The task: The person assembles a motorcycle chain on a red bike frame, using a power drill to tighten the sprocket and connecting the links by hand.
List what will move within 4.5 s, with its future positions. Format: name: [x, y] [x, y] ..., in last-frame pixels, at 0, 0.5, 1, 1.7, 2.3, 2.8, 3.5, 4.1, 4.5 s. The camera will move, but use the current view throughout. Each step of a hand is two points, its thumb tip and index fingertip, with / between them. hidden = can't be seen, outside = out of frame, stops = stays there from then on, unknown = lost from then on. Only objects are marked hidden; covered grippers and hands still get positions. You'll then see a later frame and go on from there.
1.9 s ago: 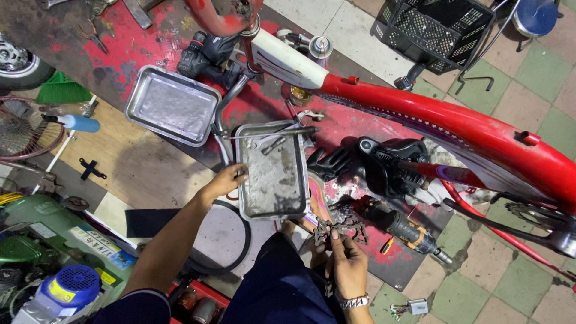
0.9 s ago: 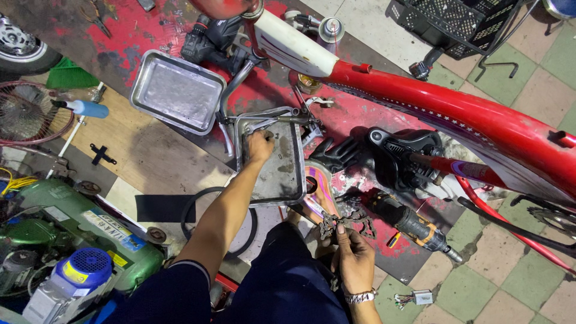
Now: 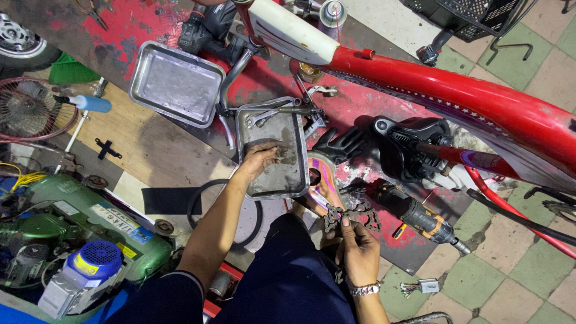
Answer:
dark metal bicycle chain: [349, 217] [349, 219] [372, 233] [423, 281] outside outside outside outside outside
left hand: [275, 149]/[280, 145] [281, 151]/[275, 144] [287, 149]/[287, 147] [356, 203]/[360, 195] [510, 306]/[512, 296] outside outside outside outside
right hand: [347, 220]/[336, 227] [346, 221]/[336, 225] [369, 240]/[358, 243] [430, 288]/[425, 283] outside outside outside outside outside

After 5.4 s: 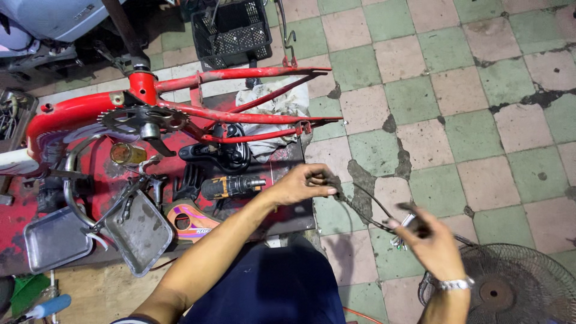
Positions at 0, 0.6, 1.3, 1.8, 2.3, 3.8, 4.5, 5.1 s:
dark metal bicycle chain: [369, 209] [341, 199] [368, 185] [364, 196] [366, 177] [180, 169] [158, 133] [167, 120]
left hand: [333, 193]/[334, 187] [332, 195]/[338, 179] [310, 174]/[309, 166] [326, 206]/[331, 179] [330, 164]/[337, 164] [144, 197]/[136, 180] [102, 151]/[96, 137] [160, 164]/[152, 146]
right hand: [391, 225]/[398, 211] [334, 208]/[336, 201] [394, 190]/[396, 180] [394, 183]/[390, 162] [388, 213]/[389, 199] [227, 159]/[222, 142] [208, 127]/[212, 112] [198, 128]/[200, 109]

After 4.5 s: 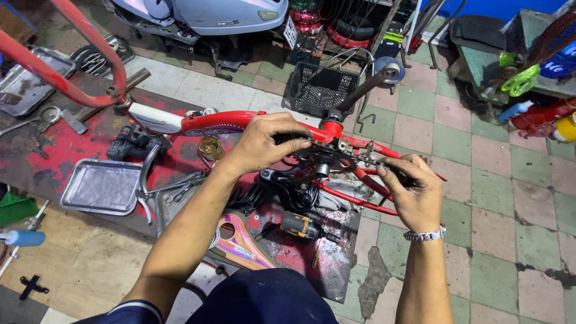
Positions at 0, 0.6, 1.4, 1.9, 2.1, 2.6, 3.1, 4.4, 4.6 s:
dark metal bicycle chain: [347, 155] [330, 143] [299, 163] [299, 164] [301, 165] [301, 165] [301, 173] [322, 208] [327, 209]
left hand: [307, 147]/[307, 134] [291, 169]/[291, 152] [279, 173]/[284, 165] [275, 183]/[283, 163] [274, 175]/[277, 166] [291, 173]/[299, 168] [287, 173]/[291, 160] [296, 172]/[293, 166] [297, 172]/[295, 166]
right hand: [379, 170]/[385, 161] [362, 164]/[370, 152] [293, 184]/[303, 174] [290, 180]/[294, 180] [297, 181]/[299, 180] [286, 185]/[305, 183] [306, 203]/[310, 199] [373, 247]/[369, 241] [371, 236]/[366, 232]

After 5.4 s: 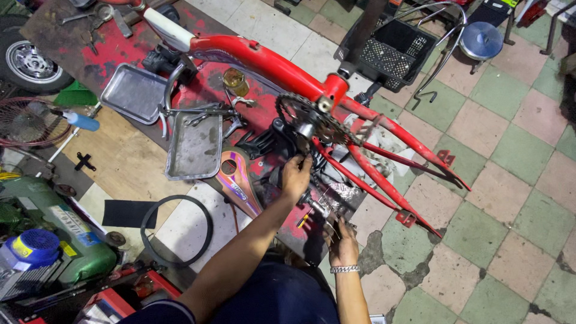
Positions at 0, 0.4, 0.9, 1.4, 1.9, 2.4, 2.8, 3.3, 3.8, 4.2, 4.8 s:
dark metal bicycle chain: [311, 180] [297, 166] [297, 163] [322, 178] [329, 181] [331, 183] [338, 180] [344, 178] [337, 164] [339, 142] [353, 156]
left hand: [308, 156]/[304, 159] [280, 137]/[274, 121] [276, 122]/[275, 105] [315, 164]/[304, 157] [310, 161]/[299, 147] [315, 144]/[307, 136] [320, 149]/[317, 144] [347, 186]/[333, 179] [358, 181]/[348, 174] [364, 185]/[357, 180] [378, 199]/[363, 188]
right hand: [341, 222]/[337, 216] [342, 217]/[339, 212] [343, 219]/[341, 214] [364, 221]/[358, 217] [376, 223]/[366, 220] [384, 223]/[376, 221] [384, 226]/[377, 226] [403, 240]/[392, 237] [412, 230]/[401, 226] [376, 162]/[366, 140] [409, 196]/[400, 192]

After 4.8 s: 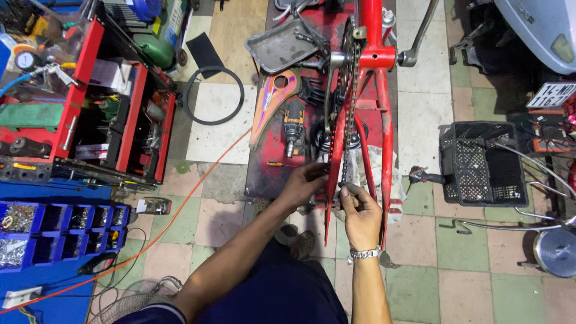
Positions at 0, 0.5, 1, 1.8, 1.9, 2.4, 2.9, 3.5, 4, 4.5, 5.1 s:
dark metal bicycle chain: [348, 131] [347, 136] [347, 140] [351, 138] [352, 137] [350, 133] [347, 139] [348, 155] [349, 158] [344, 154] [348, 150]
chainring with crank arm: [348, 59] [348, 59] [348, 59] [348, 59] [348, 59] [348, 59] [348, 59] [348, 59] [357, 57] [353, 59] [361, 57]
left hand: [327, 179]/[329, 167] [316, 211]/[318, 211] [314, 221]/[317, 218] [320, 226]/[319, 222] [318, 221]/[316, 214] [337, 181]/[343, 172] [310, 192]/[307, 197] [340, 241]/[344, 251] [339, 248]/[345, 248] [338, 243]/[343, 242] [337, 248]/[339, 239]
right hand: [343, 191]/[343, 186] [340, 196]/[341, 193] [341, 204]/[339, 199] [345, 211]/[345, 207] [346, 209]/[345, 206] [343, 202]/[344, 198] [341, 221]/[338, 219] [353, 242]/[358, 236] [351, 240]/[352, 228] [341, 248]/[344, 240] [339, 247]/[342, 240]

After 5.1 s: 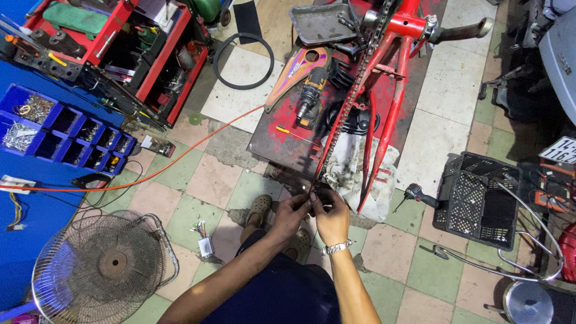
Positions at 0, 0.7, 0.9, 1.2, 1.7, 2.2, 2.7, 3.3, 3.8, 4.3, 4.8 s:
dark metal bicycle chain: [347, 112] [348, 111] [350, 108] [353, 106] [354, 108] [358, 113] [357, 114] [353, 110] [353, 110] [350, 117] [334, 130]
left hand: [311, 202]/[316, 197] [312, 200]/[314, 196] [312, 197]/[313, 193] [314, 194]/[316, 190] [312, 193]/[315, 189] [314, 204]/[315, 200] [313, 188]/[314, 185] [313, 202]/[315, 198] [314, 204]/[315, 200] [311, 210]/[313, 207] [301, 166]/[300, 161]
right hand: [312, 195]/[317, 192] [316, 192]/[320, 189] [318, 191]/[321, 189] [318, 190]/[325, 190] [315, 192]/[319, 189] [328, 195]/[331, 196] [326, 195]/[328, 193] [320, 194]/[324, 191] [318, 194]/[320, 194] [319, 198]/[322, 196] [313, 210]/[314, 205]

